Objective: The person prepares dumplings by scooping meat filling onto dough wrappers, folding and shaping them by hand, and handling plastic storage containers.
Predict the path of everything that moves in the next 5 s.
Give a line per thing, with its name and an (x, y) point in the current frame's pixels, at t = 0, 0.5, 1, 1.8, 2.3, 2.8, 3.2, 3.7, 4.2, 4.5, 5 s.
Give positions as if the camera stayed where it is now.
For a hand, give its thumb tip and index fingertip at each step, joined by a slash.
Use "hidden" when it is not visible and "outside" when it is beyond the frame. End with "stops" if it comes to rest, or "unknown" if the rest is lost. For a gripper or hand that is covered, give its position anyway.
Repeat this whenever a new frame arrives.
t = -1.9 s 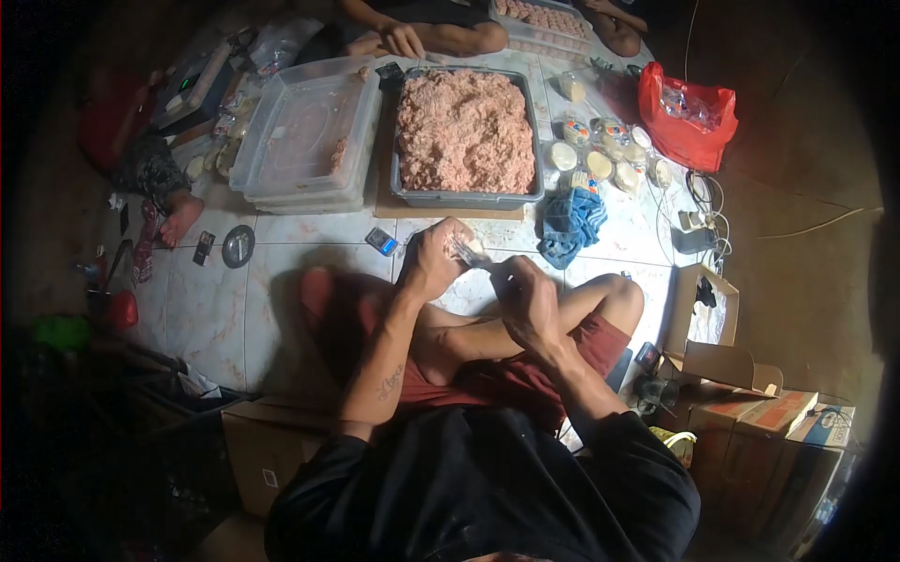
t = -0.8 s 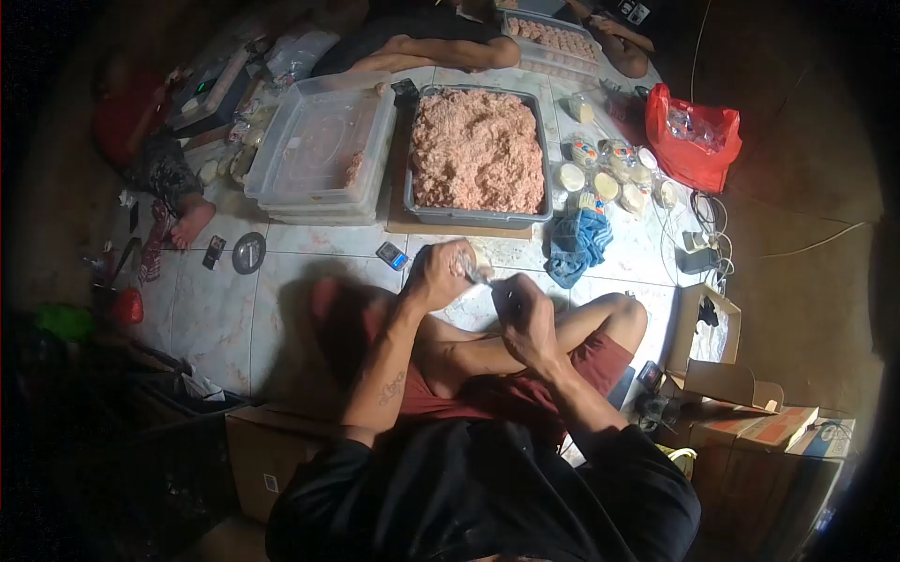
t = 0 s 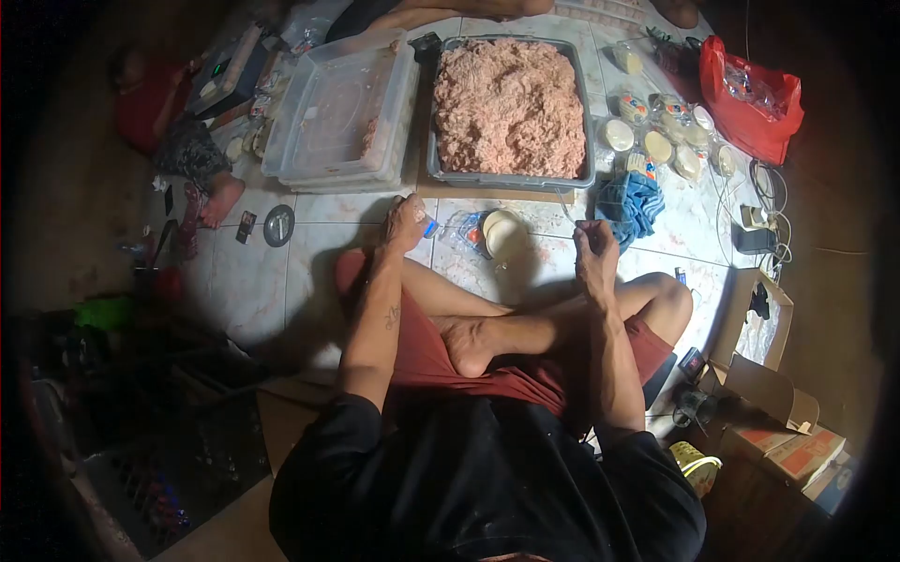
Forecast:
metal fork: (572, 219) (579, 215) (558, 140) (535, 153) (536, 155) (537, 158) (486, 227) (512, 250) (502, 246) (513, 245) (531, 245)
dumpling wrapper with meat filling: hidden hidden hidden hidden (500, 227) (478, 199) (459, 215) (472, 237) (461, 238) (490, 255) (479, 235)
left hand: (427, 218)/(418, 203) (472, 225)/(460, 209) (511, 245)/(507, 233) (503, 217)/(499, 232) (509, 236)/(504, 227) (431, 174)/(486, 173) (398, 188)/(479, 165) (420, 205)/(490, 206) (410, 208)/(480, 197) (442, 207)/(496, 198) (492, 255)/(490, 223)
right hand: (579, 230)/(582, 230) (580, 229)/(579, 230) (577, 149)/(580, 146) (547, 146)/(548, 151) (562, 145)/(563, 146) (547, 171)/(545, 158) (505, 239)/(495, 231) (539, 262)/(525, 251) (526, 257)/(519, 248) (495, 253)/(493, 253) (531, 263)/(519, 265)

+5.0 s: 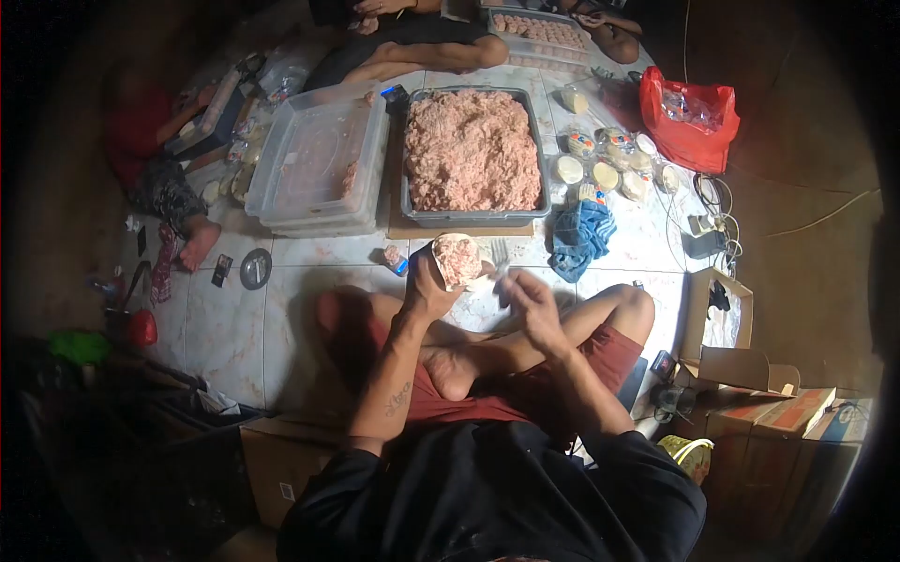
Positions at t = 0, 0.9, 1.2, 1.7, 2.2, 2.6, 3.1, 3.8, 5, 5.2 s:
metal fork: (502, 264) (494, 289) (504, 286) (510, 288) (517, 285) (495, 286) (501, 286) (520, 210) (478, 284) (468, 279)
left hand: (468, 277)/(465, 248) (493, 293)/(479, 274) (494, 276)/(471, 250) (492, 289)/(474, 254) (495, 293)/(478, 258) (502, 289)/(481, 257) (486, 274)/(469, 236) (485, 279)/(461, 266) (478, 268)/(454, 250) (482, 268)/(457, 262)
right hand: (504, 280)/(493, 283) (499, 302)/(492, 292) (508, 307)/(495, 305) (516, 307)/(504, 305) (521, 301)/(515, 297) (500, 307)/(496, 310) (529, 296)/(519, 284) (537, 214)/(529, 210) (505, 296)/(505, 294) (497, 292)/(496, 290)

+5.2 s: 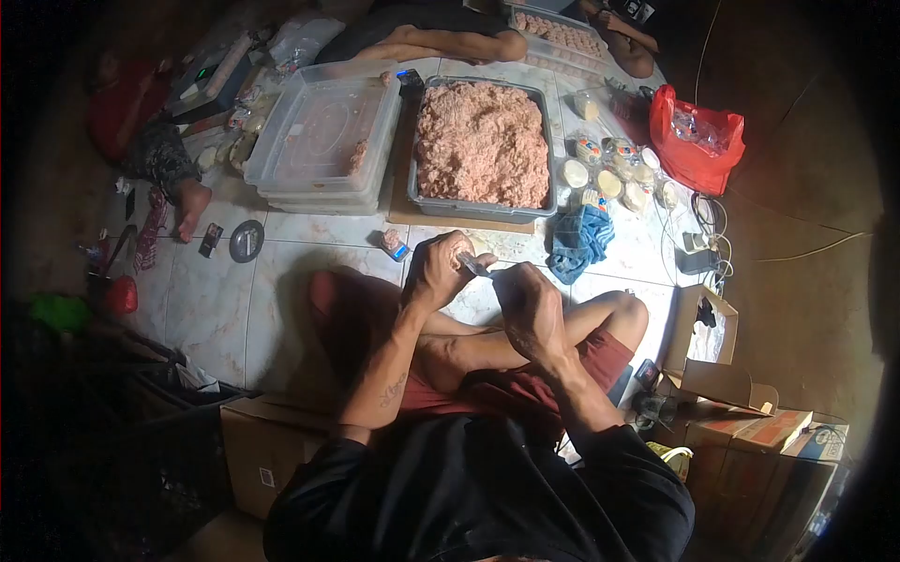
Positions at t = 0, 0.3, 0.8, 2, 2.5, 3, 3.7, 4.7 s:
metal fork: (481, 270) (529, 196) (488, 270) (514, 267) (532, 192) stops
dumpling wrapper with meat filling: (460, 256) (459, 263) (465, 257) (455, 264) (411, 225) (328, 220) (307, 216) (291, 234)
left hand: (492, 260)/(466, 252) (489, 285)/(468, 260) (500, 267)/(476, 255) (489, 290)/(477, 257) (449, 248)/(437, 226) (300, 212)/(323, 210) (286, 214)/(296, 211) (279, 257)/(279, 226)
right hand: (508, 285)/(508, 283) (545, 212)/(544, 204) (524, 279)/(520, 271) (532, 290)/(534, 289) (539, 195)/(540, 198) (424, 222)/(423, 213) (321, 169)/(316, 159) (314, 231)/(301, 224)

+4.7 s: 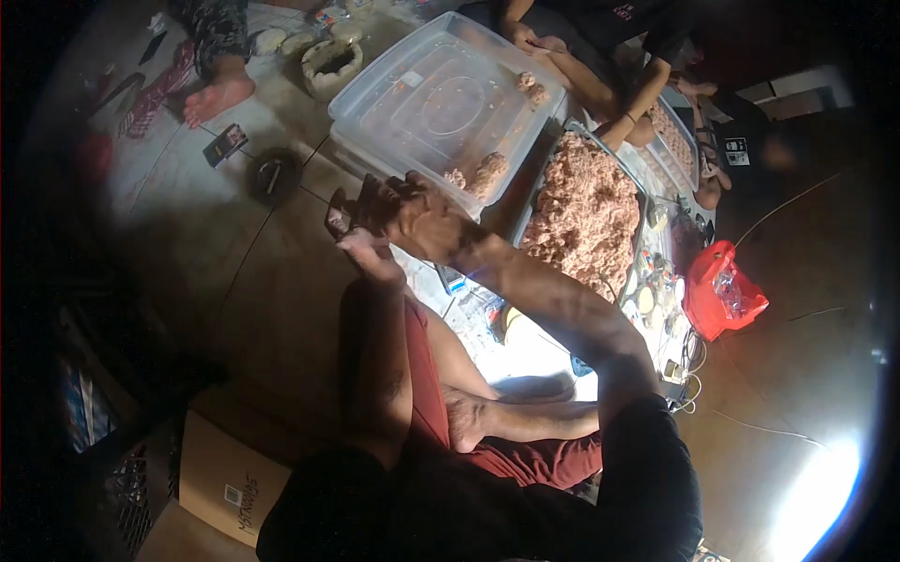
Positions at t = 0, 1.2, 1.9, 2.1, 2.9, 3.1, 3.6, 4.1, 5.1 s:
metal fork: (609, 296) (609, 296) (609, 296) (609, 296) (609, 296) (609, 296) (609, 296) (609, 296) (602, 276)
dumpling wrapper with meat filling: (360, 218) (459, 162) (466, 165) stops
blue cloth: (582, 357) (582, 357) (582, 357) (582, 357) (593, 345) (605, 347) (591, 366) (587, 376) (611, 367)
left hand: (333, 242)/(344, 195) (351, 201)/(366, 190) (400, 197)/(386, 189) (429, 222)/(411, 209) (594, 317)/(590, 311) (626, 356)/(621, 360) (570, 353)/(581, 344) (599, 360)/(625, 360) (529, 348)/(521, 338)
right hand: (393, 232)/(378, 212) (425, 151)/(441, 153) (614, 274)/(610, 265) (662, 346)/(640, 351) (626, 354)/(629, 340) (613, 345)/(609, 335) (615, 368)/(605, 363) (588, 340)/(583, 340) (618, 281)/(615, 283)

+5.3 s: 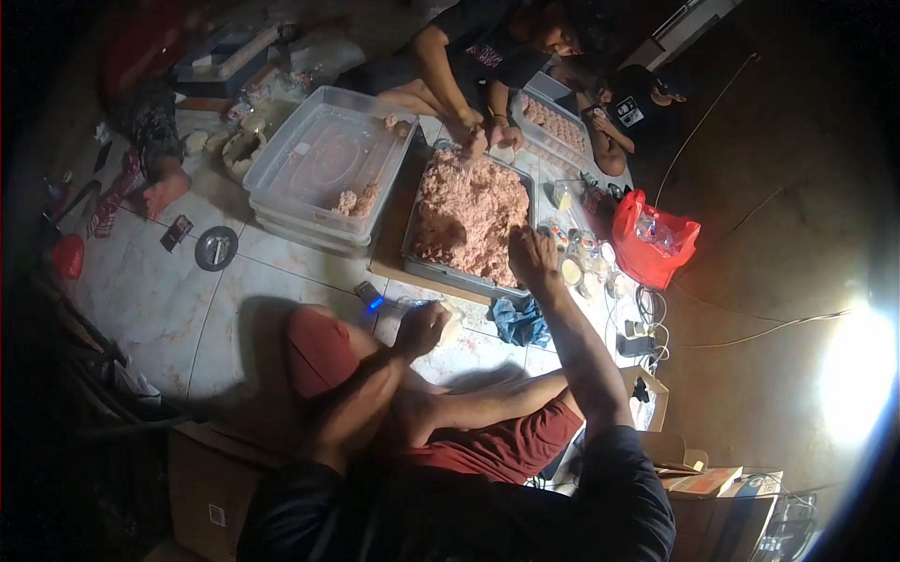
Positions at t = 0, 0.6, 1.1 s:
metal fork: (497, 249) (479, 220) (496, 235)
left hand: (450, 316)/(441, 316) (438, 301)/(429, 301) (444, 306)/(441, 308)
right hand: (512, 239)/(514, 240) (491, 224)/(487, 222) (507, 238)/(506, 237)

